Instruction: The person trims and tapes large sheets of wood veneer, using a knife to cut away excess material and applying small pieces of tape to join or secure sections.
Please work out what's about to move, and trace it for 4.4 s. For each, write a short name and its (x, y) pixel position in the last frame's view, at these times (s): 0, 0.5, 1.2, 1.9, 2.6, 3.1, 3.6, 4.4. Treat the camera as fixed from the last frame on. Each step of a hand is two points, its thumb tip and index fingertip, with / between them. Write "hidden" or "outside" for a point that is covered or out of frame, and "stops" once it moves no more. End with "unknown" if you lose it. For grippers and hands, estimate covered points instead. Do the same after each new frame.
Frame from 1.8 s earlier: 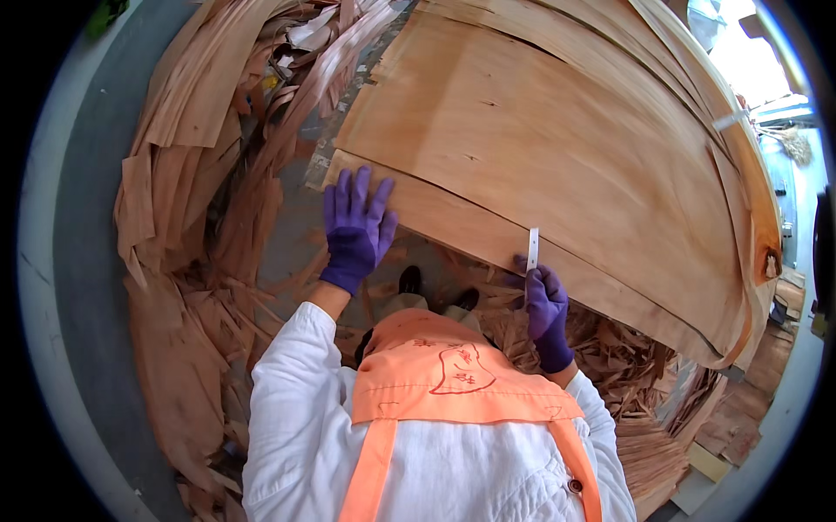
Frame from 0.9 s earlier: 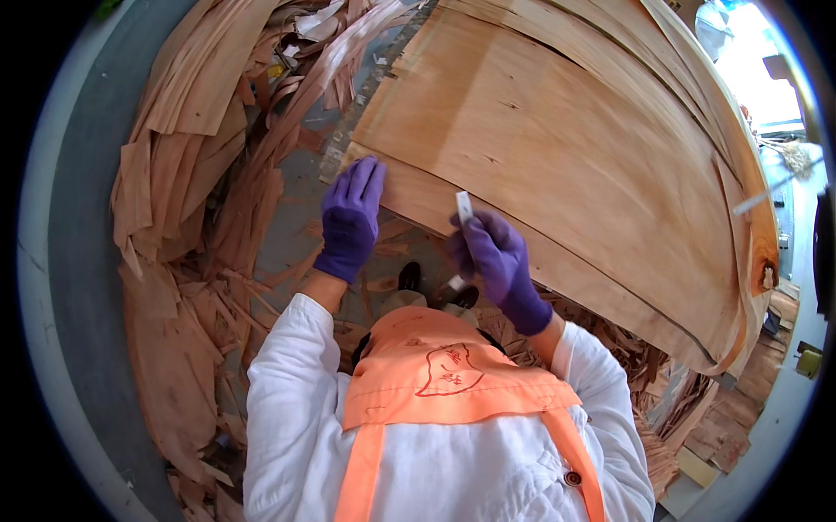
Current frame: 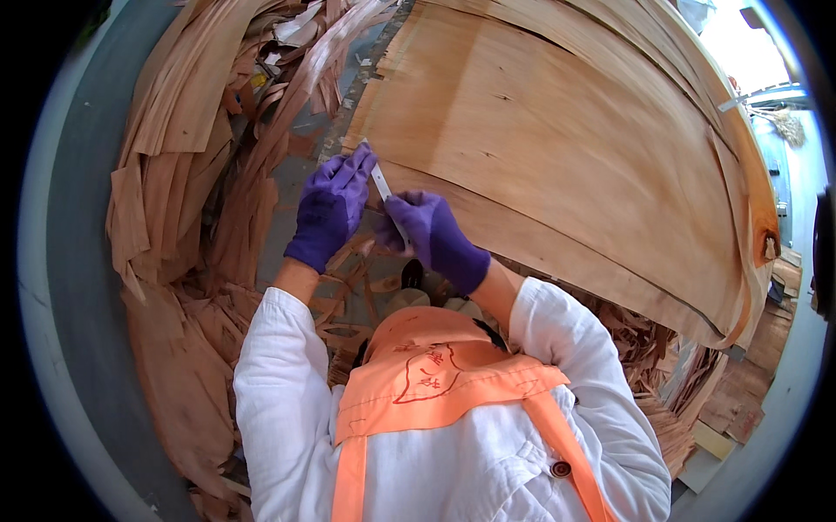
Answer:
white perforated tape strip: (381, 184) (506, 236) (569, 258) (534, 238) (516, 240) (575, 268) (643, 341) (643, 301)
left hand: (360, 188)/(373, 155) (351, 185)/(367, 155) (482, 225)/(498, 209) (483, 225)/(507, 207) (482, 227)/(521, 216) (468, 219)/(500, 209) (626, 303)/(649, 287) (626, 296)/(646, 282)
right hand: (389, 198)/(379, 213) (514, 259)/(501, 252) (574, 262)/(562, 248) (539, 258)/(522, 260) (523, 251)/(507, 255) (583, 290)/(574, 291) (647, 348)/(638, 341) (646, 312)/(635, 309)

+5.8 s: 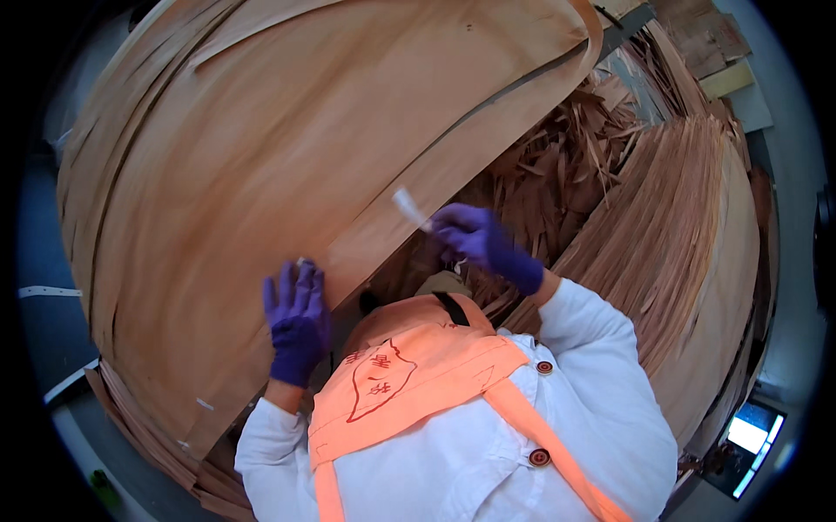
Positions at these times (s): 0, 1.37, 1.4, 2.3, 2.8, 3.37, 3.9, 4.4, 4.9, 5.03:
white perforated tape strip: (413, 210) (466, 152) (467, 153) (550, 77) (547, 72) (551, 82) (581, 65) (534, 33) (538, 43) (540, 42)
left hand: (319, 303)/(314, 274) (448, 169)/(450, 133) (447, 169)/(449, 133) (533, 96)/(528, 71) (536, 95)/(533, 70) (534, 95)/(537, 77) (540, 90)/(540, 73) (522, 45)/(517, 26) (523, 52)/(523, 35) (523, 52)/(523, 36)
right hand: (437, 230)/(432, 231) (479, 156)/(477, 166) (481, 159)/(479, 170) (560, 86)/(552, 90) (558, 77)/(551, 86) (562, 83)/(557, 91) (593, 70)/(593, 80) (542, 34)/(539, 44) (550, 43)/(549, 52) (553, 42)/(556, 51)

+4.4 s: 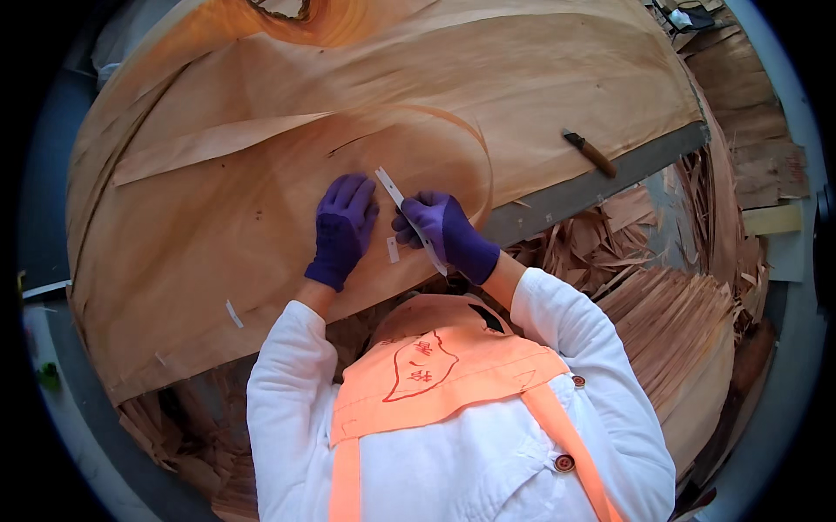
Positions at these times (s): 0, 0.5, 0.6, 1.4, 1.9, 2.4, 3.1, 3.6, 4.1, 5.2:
white perforated tape strip: (395, 194) (403, 206) (407, 206) (358, 142) (358, 156) (443, 166) (564, 191) (599, 127) (625, 72) hidden
wooden-handled knife: (590, 153) (590, 153) (590, 153) (590, 153) (590, 153) (590, 153) (590, 153) (562, 151) (596, 97) (590, 119)
long narrow veneer strip: (482, 215) (482, 215) (482, 215) (482, 215) (482, 215) (482, 215) (482, 215) (579, 146) (616, 118) (572, 202)
left hand: (373, 209)/(372, 181) (379, 215)/(391, 189) (379, 216)/(391, 190) (343, 167)/(341, 141) (346, 176)/(354, 154) (346, 175)/(360, 149) (465, 160)/(467, 140) (540, 138)/(531, 121) (586, 163)/(593, 136) (524, 255)/(523, 226)
right hand: (404, 199)/(399, 211) (412, 214)/(414, 223) (417, 214)/(425, 225) (365, 146)/(363, 156) (351, 153)/(370, 176) (413, 151)/(409, 145) (567, 171)/(556, 165) (579, 163)/(579, 156) (613, 77)/(611, 64) (565, 70)/(570, 55)

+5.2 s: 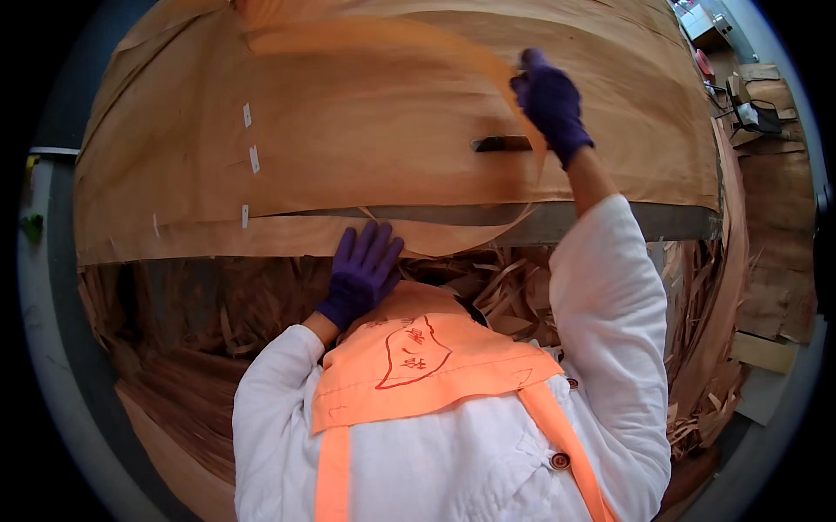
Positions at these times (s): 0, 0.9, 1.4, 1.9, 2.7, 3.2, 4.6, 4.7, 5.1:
long narrow veneer strip: (470, 236) (441, 242) (441, 225) (444, 223) (421, 233) stops
left hand: (395, 272)/(396, 241) (357, 278)/(350, 250) (380, 271)/(380, 238) (388, 261)/(394, 229) (358, 228)/(365, 209) (367, 229)/(375, 211) (384, 232)/(396, 206) (391, 233)/(406, 208) (387, 234)/(403, 214)
right hand: (510, 80)/(527, 64) (663, 256)/(660, 243) (623, 219)/(627, 215) (623, 220)/(630, 221) (636, 259)/(634, 247) (411, 236)/(411, 218) (417, 202)/(434, 204) (417, 212)/(429, 212) (421, 232)/(427, 228)

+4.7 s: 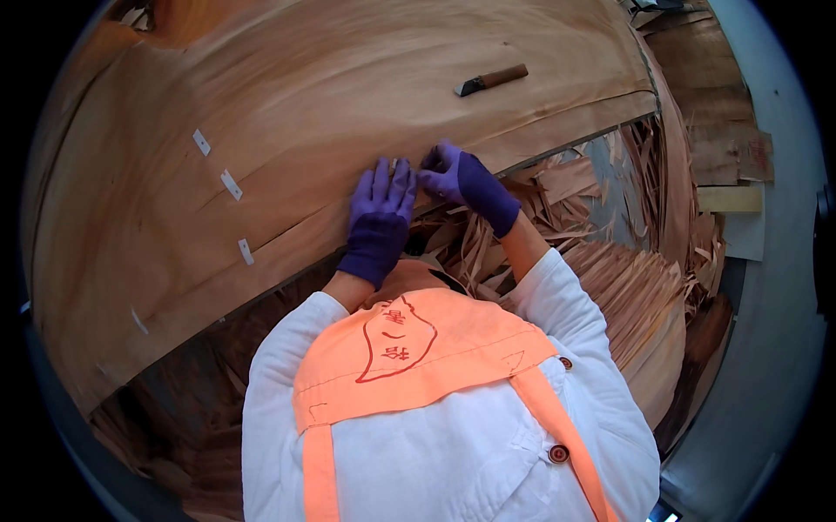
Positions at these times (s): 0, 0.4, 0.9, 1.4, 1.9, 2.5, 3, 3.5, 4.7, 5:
white perforated tape strip: (419, 177) (419, 180) (549, 137) (586, 125) (558, 112) (535, 111) hidden hidden hidden (548, 107)
white perforated tape strip: hidden hidden hidden hidden hidden hidden hidden hidden (523, 5) (606, 72)
left hand: (402, 202)/(409, 172) (397, 205)/(404, 180) (373, 218)/(380, 186) (515, 149)/(520, 125) (512, 146)/(518, 127) (514, 148)/(518, 127) (531, 150)/(537, 126) unknown
right hand: (421, 172)/(427, 169) (429, 189)/(432, 184) (548, 151)/(539, 146) (579, 132)/(574, 130) (558, 124)/(544, 104) (534, 114)/(550, 108) (552, 107)/(546, 110) unknown

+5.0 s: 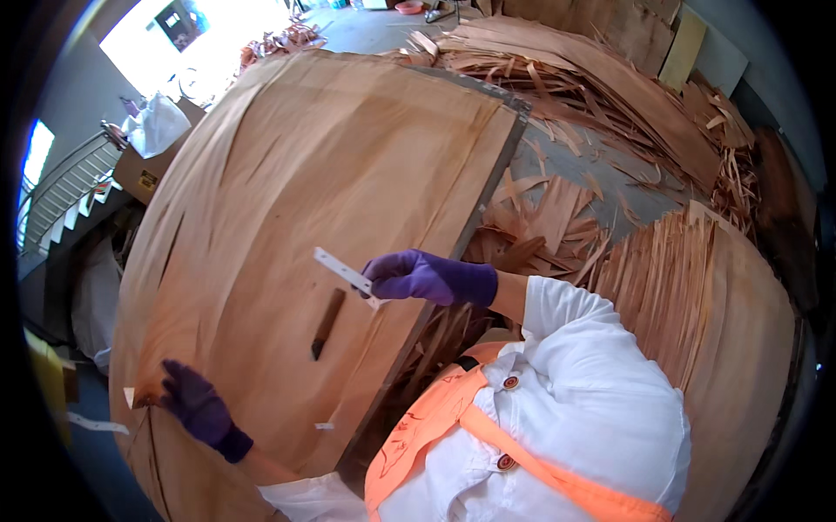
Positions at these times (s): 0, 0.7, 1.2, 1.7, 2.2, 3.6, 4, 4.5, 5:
white perforated tape strip: (345, 271) (461, 151) (478, 180) (489, 177) (487, 115) (493, 131) (507, 153) (525, 186) (420, 227)
left hand: (167, 399)/(164, 377) (465, 188)/(460, 173) (464, 187)/(464, 167) (464, 189)/(463, 170) (480, 133)/(475, 122) (477, 137)/(485, 126) (476, 133)/(489, 126) (324, 231)/(320, 212) (392, 318)/(370, 294)
right hand: (378, 291)/(365, 290) (466, 148)/(463, 157) (482, 178)/(481, 187) (501, 174)/(506, 179) (487, 110)/(486, 115) (501, 130)/(505, 138) (493, 138)/(493, 146) (533, 185)/(526, 187) (432, 222)/(417, 210)

